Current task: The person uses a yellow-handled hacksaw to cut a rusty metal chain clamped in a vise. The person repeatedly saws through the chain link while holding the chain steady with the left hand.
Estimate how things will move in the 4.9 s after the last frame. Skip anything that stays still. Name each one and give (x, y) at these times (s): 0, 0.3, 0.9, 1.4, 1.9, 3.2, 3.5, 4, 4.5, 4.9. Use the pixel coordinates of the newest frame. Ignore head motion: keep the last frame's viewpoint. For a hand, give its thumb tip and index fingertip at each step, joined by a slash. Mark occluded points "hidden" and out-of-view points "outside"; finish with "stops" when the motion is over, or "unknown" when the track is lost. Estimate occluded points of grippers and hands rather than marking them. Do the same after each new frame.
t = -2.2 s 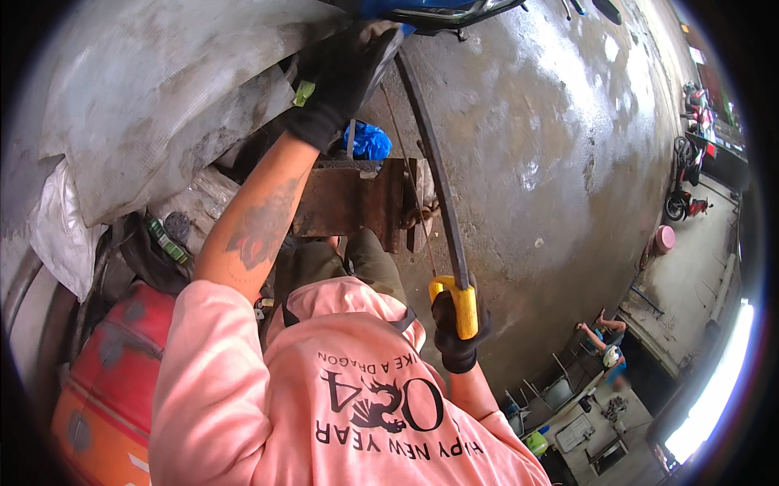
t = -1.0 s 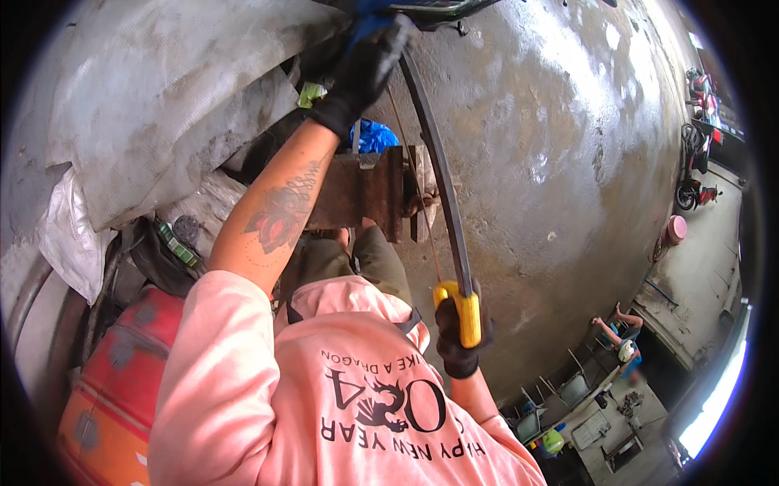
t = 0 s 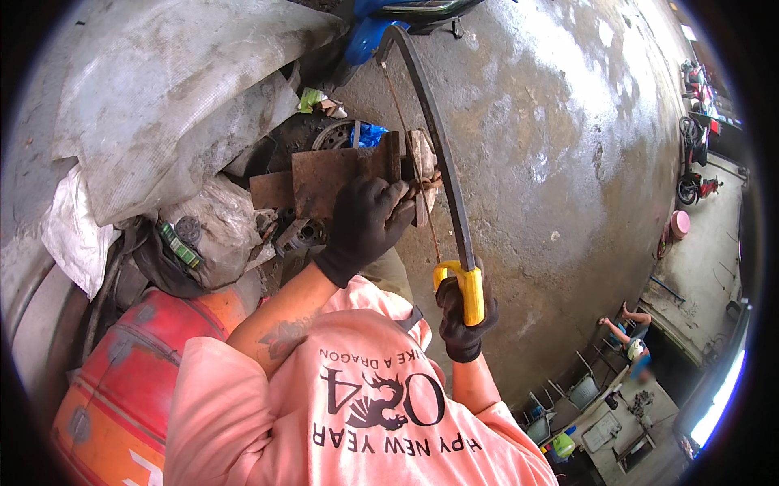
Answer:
yellow-handled hacksaw: (448, 176) (448, 194) (453, 234) (439, 177) (442, 165) (446, 200) (437, 159) (456, 185) (450, 171) (445, 166)
left hand: (409, 210)/(402, 185) (407, 206)/(401, 191) (481, 157)/(447, 139) (465, 60)/(414, 64) (418, 32)/(440, 1) (374, 129)/(369, 121) (399, 208)/(403, 195) (404, 208)/(405, 193) (406, 209)/(405, 194) (410, 201)/(407, 193)
right hand: (440, 291)/(468, 271) (440, 309)/(463, 289) (445, 339)/(463, 326) (440, 287)/(463, 263) (432, 288)/(452, 272) (454, 316)/(474, 289) (440, 272)/(462, 242) (452, 307)/(469, 287) (445, 296)/(470, 274) (455, 288)/(473, 258)

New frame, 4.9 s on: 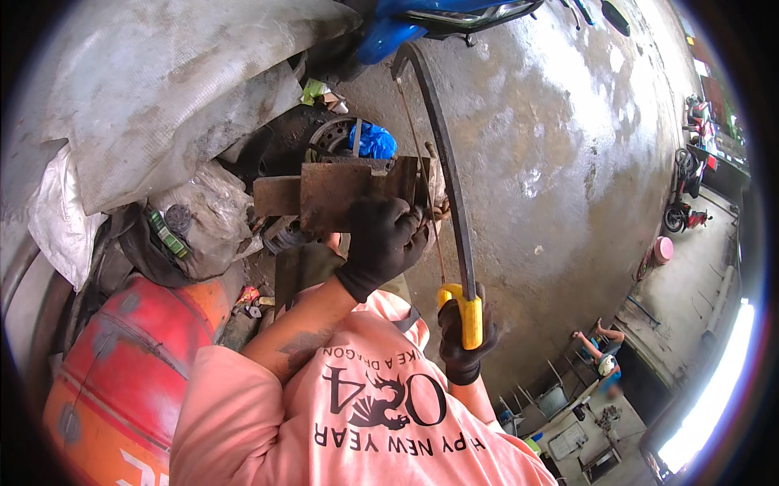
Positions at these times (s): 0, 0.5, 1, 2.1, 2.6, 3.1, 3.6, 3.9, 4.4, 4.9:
yellow-handled hacksaw: (455, 194) (451, 180) (492, 198) (447, 231) (440, 187) (461, 219) (455, 247) (465, 232) (461, 198) (459, 243)
right hand: (452, 313)/(470, 286) (439, 298)/(471, 286) (464, 321)/(484, 295) (439, 341)/(460, 321) (431, 300)/(458, 279) (442, 329)/(461, 314) (442, 361)/(463, 345) (461, 347)/(463, 330) (436, 315)/(454, 301) (439, 357)/(461, 345)

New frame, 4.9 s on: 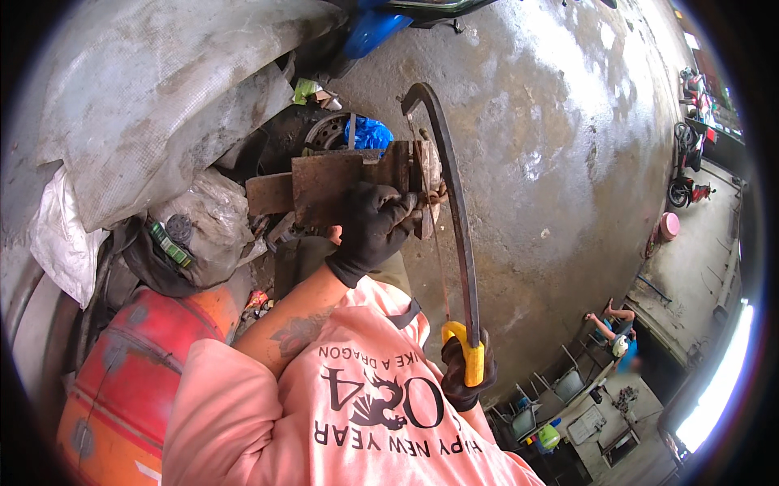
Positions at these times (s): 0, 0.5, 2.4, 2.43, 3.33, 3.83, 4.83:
yellow-handled hacksaw: (460, 228) (449, 188) (461, 244) (462, 241) (455, 168) (459, 233) (437, 157)
left hand: (411, 215)/(409, 210) (417, 232)/(412, 212) (368, 136)/(346, 147) (368, 137)/(347, 148) (360, 135)/(347, 147) stops
right hand: (448, 347)/(470, 334) (451, 312)/(470, 288) (442, 368)/(453, 353) (445, 361)/(454, 348) (450, 291)/(447, 292) (451, 349)/(451, 347) (443, 277)/(444, 278)

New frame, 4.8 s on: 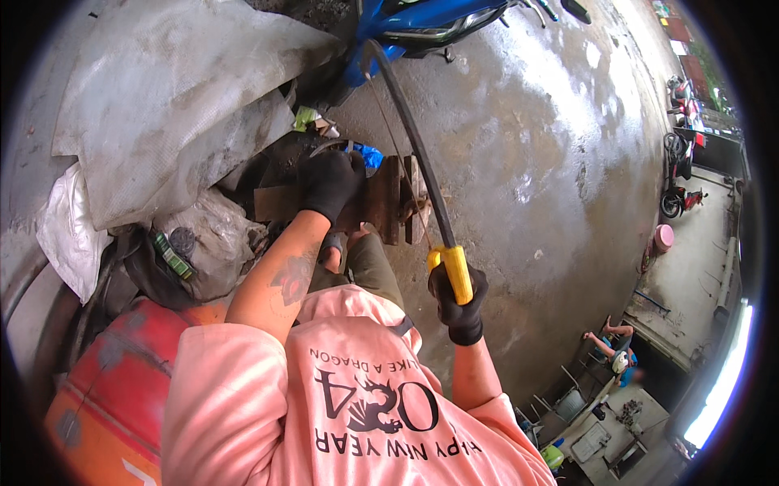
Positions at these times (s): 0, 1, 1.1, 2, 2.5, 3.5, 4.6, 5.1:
yellow-handled hacksaw: (427, 170) (441, 207) (448, 208) (519, 168) (508, 215) (422, 233) (438, 199) (440, 207)
left hand: (357, 150)/(343, 167) (357, 152)/(345, 163) (359, 152)/(346, 163) (353, 146)/(336, 156) (350, 147)/(329, 153) (354, 147)/(337, 150) (357, 149)/(343, 161) (358, 151)/(343, 162)
right hand: (434, 278)/(435, 281) (439, 321)/(440, 320) (444, 324)/(442, 325) (560, 361)/(536, 375) (529, 366)/(513, 359) (422, 331)/(419, 313) (459, 306)/(438, 306) (460, 313)/(444, 304)

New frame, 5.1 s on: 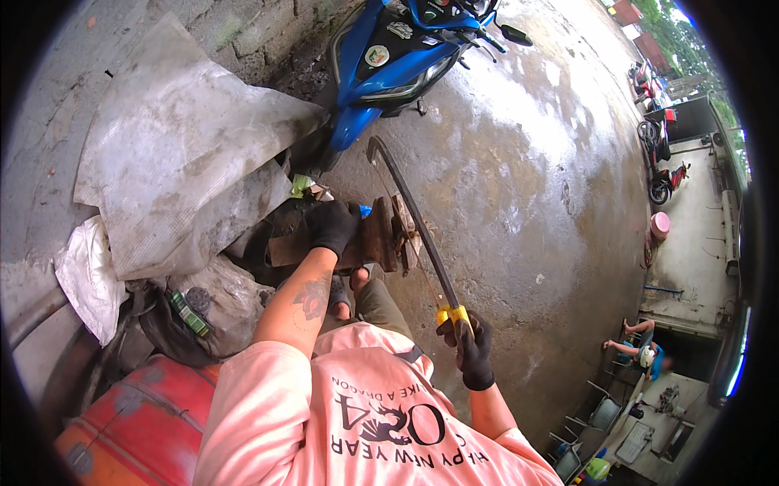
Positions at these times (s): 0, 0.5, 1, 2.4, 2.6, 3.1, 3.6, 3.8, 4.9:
yellow-handled hacksaw: (425, 233) (423, 216) (443, 256) (427, 240) (422, 212) (434, 270) (421, 210) (417, 208) (437, 234)
right hand: (460, 319)/(446, 317) (461, 302)/(445, 309) (483, 357)/(472, 350) (462, 332)/(448, 333) (455, 313)/(443, 315) (467, 367)/(453, 360) (451, 299)/(434, 300) (449, 299)/(435, 300) (482, 316)/(465, 325)

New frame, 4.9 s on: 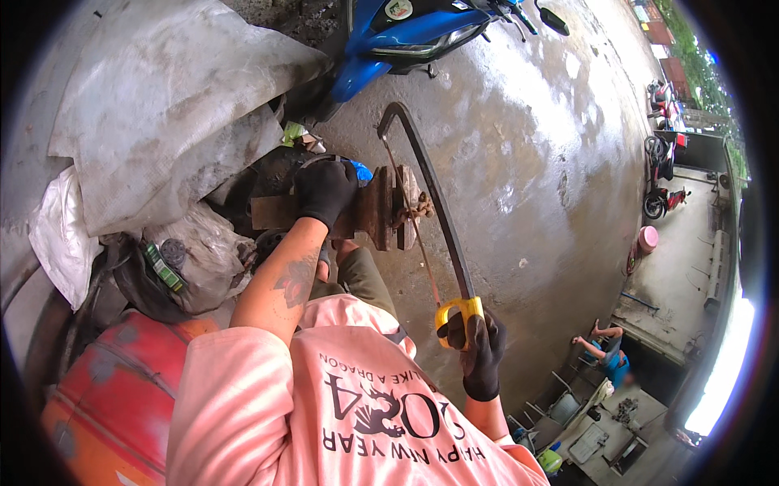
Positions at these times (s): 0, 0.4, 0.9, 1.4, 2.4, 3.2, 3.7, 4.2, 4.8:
yellow-handled hacksaw: (443, 216) (446, 222) (428, 184) (431, 177) (454, 232) (438, 202) (452, 226) (433, 201) (435, 197)
right hand: (479, 315)/(458, 319) (492, 330)/(467, 336) (466, 269)/(449, 286) (473, 276)/(451, 289) (495, 342)/(472, 344) (473, 294)/(454, 295) (497, 341)/(469, 342) (460, 319)/(450, 309) (460, 314)/(444, 313)

